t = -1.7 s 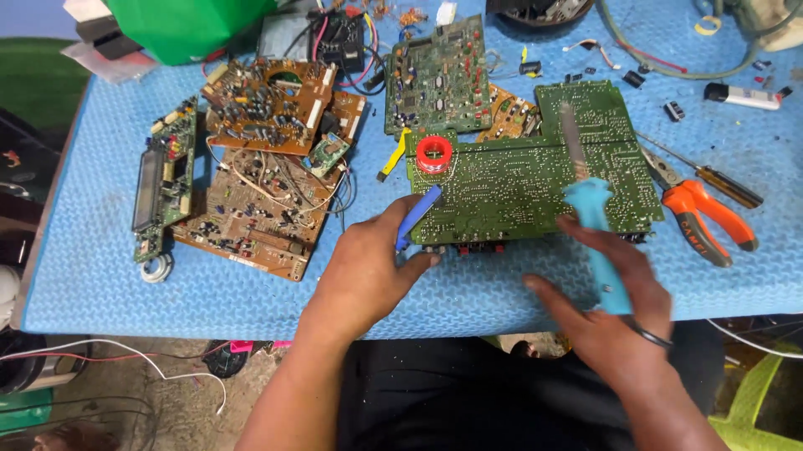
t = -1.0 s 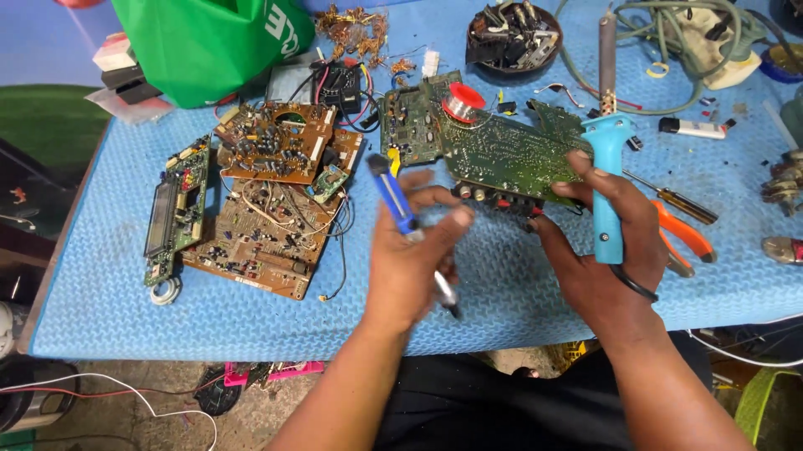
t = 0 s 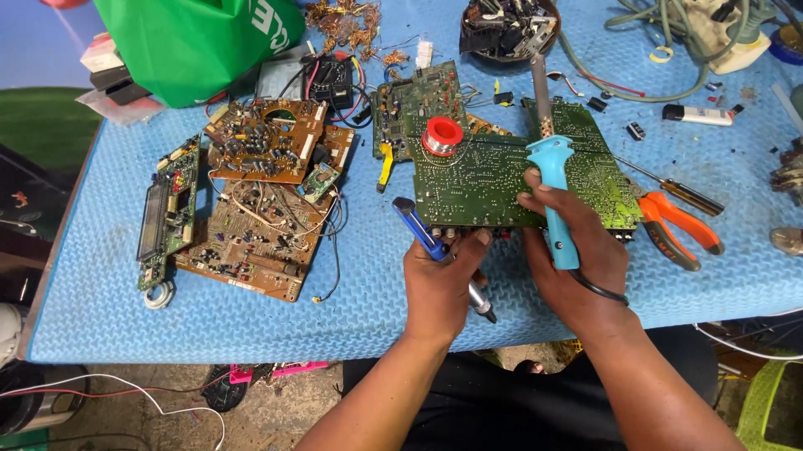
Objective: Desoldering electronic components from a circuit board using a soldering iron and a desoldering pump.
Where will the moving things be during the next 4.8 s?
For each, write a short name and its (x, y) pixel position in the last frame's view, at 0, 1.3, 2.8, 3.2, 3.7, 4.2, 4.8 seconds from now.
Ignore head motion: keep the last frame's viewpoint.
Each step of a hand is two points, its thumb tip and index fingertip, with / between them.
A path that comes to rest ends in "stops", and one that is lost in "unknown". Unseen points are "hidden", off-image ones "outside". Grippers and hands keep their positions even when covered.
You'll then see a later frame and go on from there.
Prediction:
large green circuit board: (521, 175) (509, 179) (520, 179) (520, 179) (520, 179) (520, 179) (540, 170)
light blue soldering iron: (551, 160) (531, 155) (751, 300) (747, 298) (786, 317) outside outside
blue and silver desoldering pump: (444, 257) (399, 268) (473, 269) (447, 235) (546, 135) (710, 88) (523, 150)
red solder wire spool: (442, 137) (428, 146) (422, 159) stops
black and red speaker terminal block: (497, 233) (478, 255) (479, 240) (480, 245) (554, 175) (684, 132) (664, 117)
left hand: (484, 236)/(478, 238) (429, 244)/(412, 209) (468, 270)/(483, 257) (478, 238)/(478, 226) (558, 157)/(549, 167) (680, 115)/(673, 129) (553, 212)/(535, 132)
right hand: (526, 231)/(537, 195) (510, 225)/(517, 187) (735, 368)/(771, 328) (730, 361)/(762, 326) (755, 380)/outside outside outside

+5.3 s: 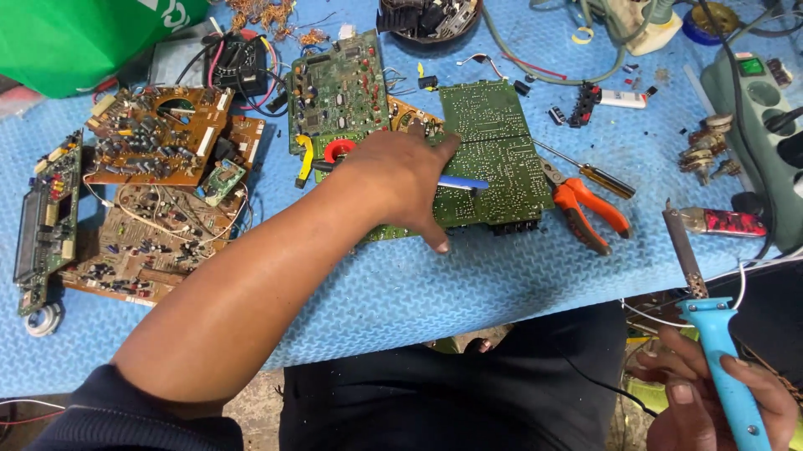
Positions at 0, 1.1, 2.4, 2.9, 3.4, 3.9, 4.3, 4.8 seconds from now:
large green circuit board: (445, 175) (354, 211) (351, 220) stops
light blue soldering iron: (710, 318) (552, 341) (532, 344) stops
blue and silver desoldering pump: (420, 179) (324, 229) (302, 217) (358, 192) (359, 200) (404, 186) (425, 195) (464, 219)
red solder wire spool: (339, 152) (235, 191) (240, 199) stops
left hand: (447, 255)/(455, 137) (357, 288)/(357, 173) (300, 191)/(308, 158) (369, 166)/(371, 142) (297, 134)/(368, 204) (428, 167)/(409, 133) (452, 188)/(445, 144) (499, 226)/(498, 174)
right hand: (684, 381)/(732, 359) (601, 385)/(576, 349) (570, 382)/(562, 351) stops

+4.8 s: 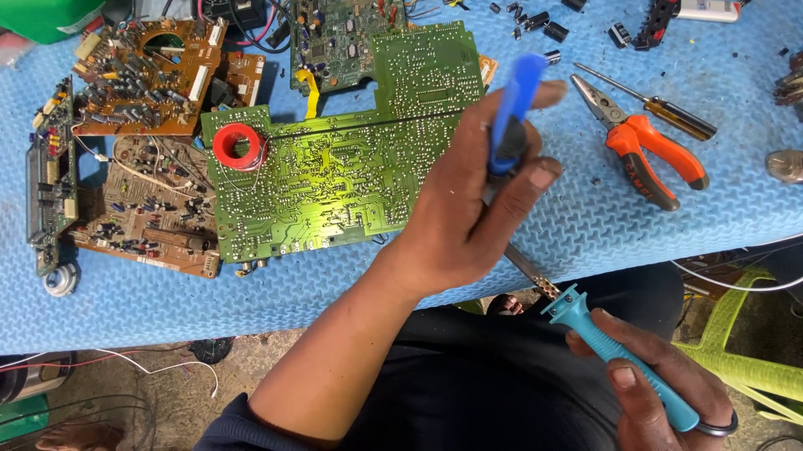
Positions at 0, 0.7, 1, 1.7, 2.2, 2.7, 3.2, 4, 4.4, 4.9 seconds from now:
light blue soldering iron: (571, 309) (592, 311) (588, 308) (565, 308) (561, 309) stops
blue and silver desoldering pump: (502, 163) (405, 118) (304, 133) (316, 130) (326, 127) (352, 121) (435, 117) (429, 122) (442, 128) (455, 137)
left hand: (548, 170)/(550, 101) (414, 99)/(433, 72) (163, 60)/(300, 151) (314, 102)/(297, 59) (329, 96)/(300, 33) (361, 87)/(337, 34) (458, 108)/(431, 33) (460, 111)/(452, 40) (473, 125)/(465, 44) (491, 139)/(482, 58)
right hand: (613, 353)/(605, 314) (649, 362)/(628, 317) (649, 356)/(629, 314) (620, 355)/(604, 314) (606, 356)/(595, 316) (599, 354)/(588, 317) stops

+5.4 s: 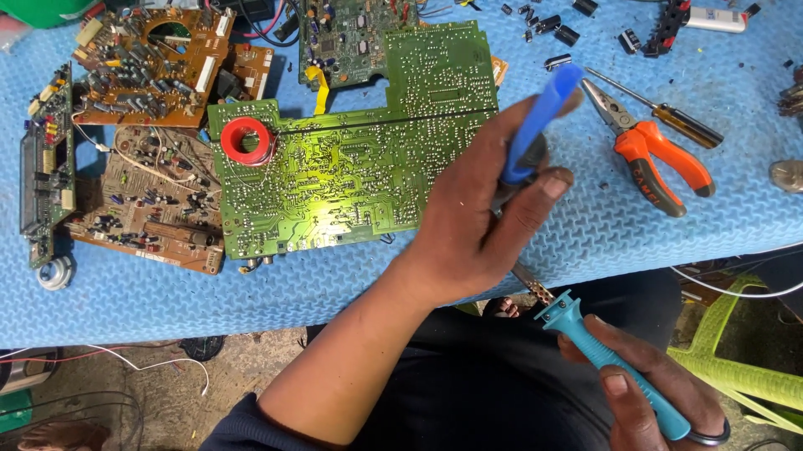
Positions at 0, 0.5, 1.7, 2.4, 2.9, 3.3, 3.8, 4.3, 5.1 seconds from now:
light blue soldering iron: (563, 314) (589, 313) (556, 312) (565, 307) (569, 293) (569, 291) (566, 297) (561, 302) (561, 302)
blue and silver desoldering pump: (517, 169) (386, 103) (303, 131) (318, 131) (336, 140) (334, 139) (343, 137) (394, 129) (422, 148)
left hand: (555, 185)/(560, 106) (407, 106)/(414, 39) (297, 109)/(281, 66) (320, 113)/(302, 52) (341, 126)/(324, 62) (343, 128)/(322, 62) (355, 119)/(325, 51) (412, 108)/(377, 31) (451, 145)/(421, 73)
right hand: (608, 366)/(592, 319) (645, 364)/(625, 321) (606, 361)/(592, 314) (613, 353)/(600, 308) (625, 330)/(607, 292) (626, 330)/(606, 293) (613, 338)/(603, 302) (608, 347)/(600, 306) (607, 344)/(599, 304)

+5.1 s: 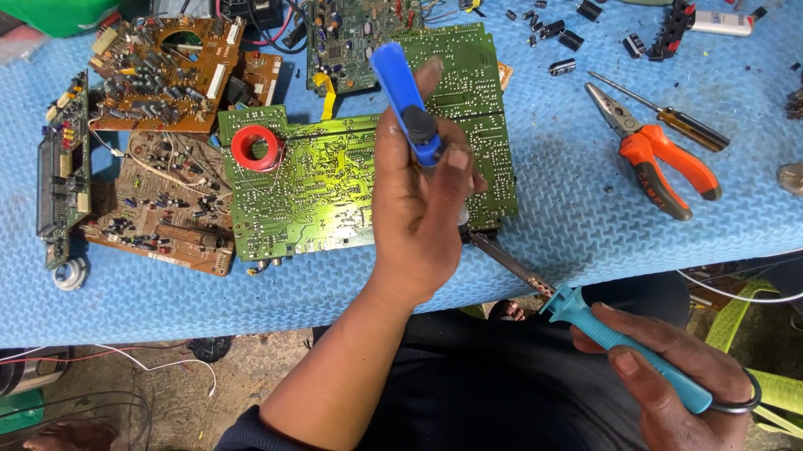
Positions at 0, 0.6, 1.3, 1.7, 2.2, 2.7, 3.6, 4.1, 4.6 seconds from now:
light blue soldering iron: (568, 306) (570, 308) (562, 305) (561, 305) (559, 305) (556, 304) stops
blue and silver desoldering pump: (429, 153) (431, 154) (244, 158) (264, 139) (316, 139) (334, 141) (391, 152) (434, 177) (505, 200)
left hand: (458, 150)/(429, 80) (464, 154)/(448, 100) (174, 120)/(217, 99) (247, 118)/(233, 64) (317, 123)/(289, 66) (338, 123)/(306, 64) (414, 147)/(385, 81) (466, 182)/(447, 103) (520, 229)/(536, 159)
right hand: (614, 348)/(606, 307) (623, 353)/(612, 309) (622, 351)/(605, 313) (615, 343)/(601, 308) (611, 347)/(596, 308) (606, 346)/(593, 307) (597, 348)/(590, 307) stops

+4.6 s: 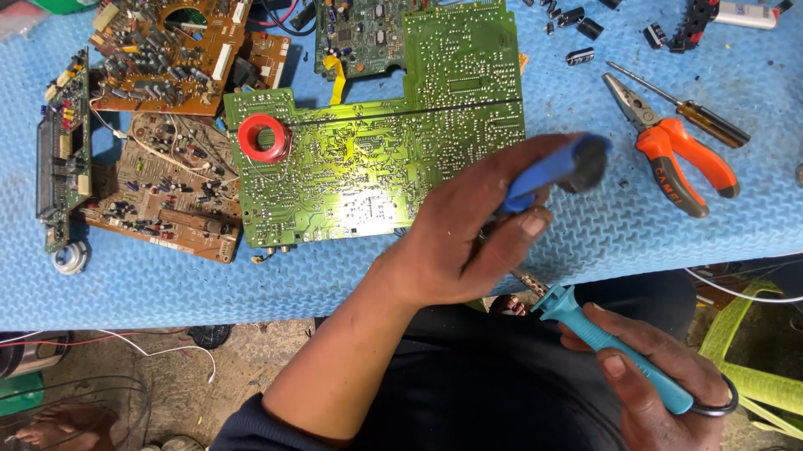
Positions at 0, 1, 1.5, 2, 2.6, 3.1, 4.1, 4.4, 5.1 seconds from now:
light blue soldering iron: (560, 304) (591, 302) (586, 304) (585, 297) (583, 296) (583, 299) (581, 298) (581, 298) (588, 299)
blue and silver desoldering pump: (521, 194) (286, 118) (293, 122) (316, 126) (292, 173) (333, 134) (442, 144) (459, 153) (463, 147)
left hand: (534, 225)/(555, 152) (268, 100)/(252, 35) (286, 109)/(260, 41) (311, 112)/(285, 37) (159, 122)/(307, 191) (293, 121)/(318, 73) (471, 146)/(447, 58) (491, 162)/(466, 72) (479, 155)/(480, 88)
right hand: (605, 348)/(595, 309) (649, 349)/(630, 308) (645, 348)/(628, 308) (641, 336)/(628, 299) (639, 338)/(623, 297) (638, 341)/(622, 300) (637, 338)/(621, 297) (637, 337)/(622, 300) (648, 346)/(632, 304)

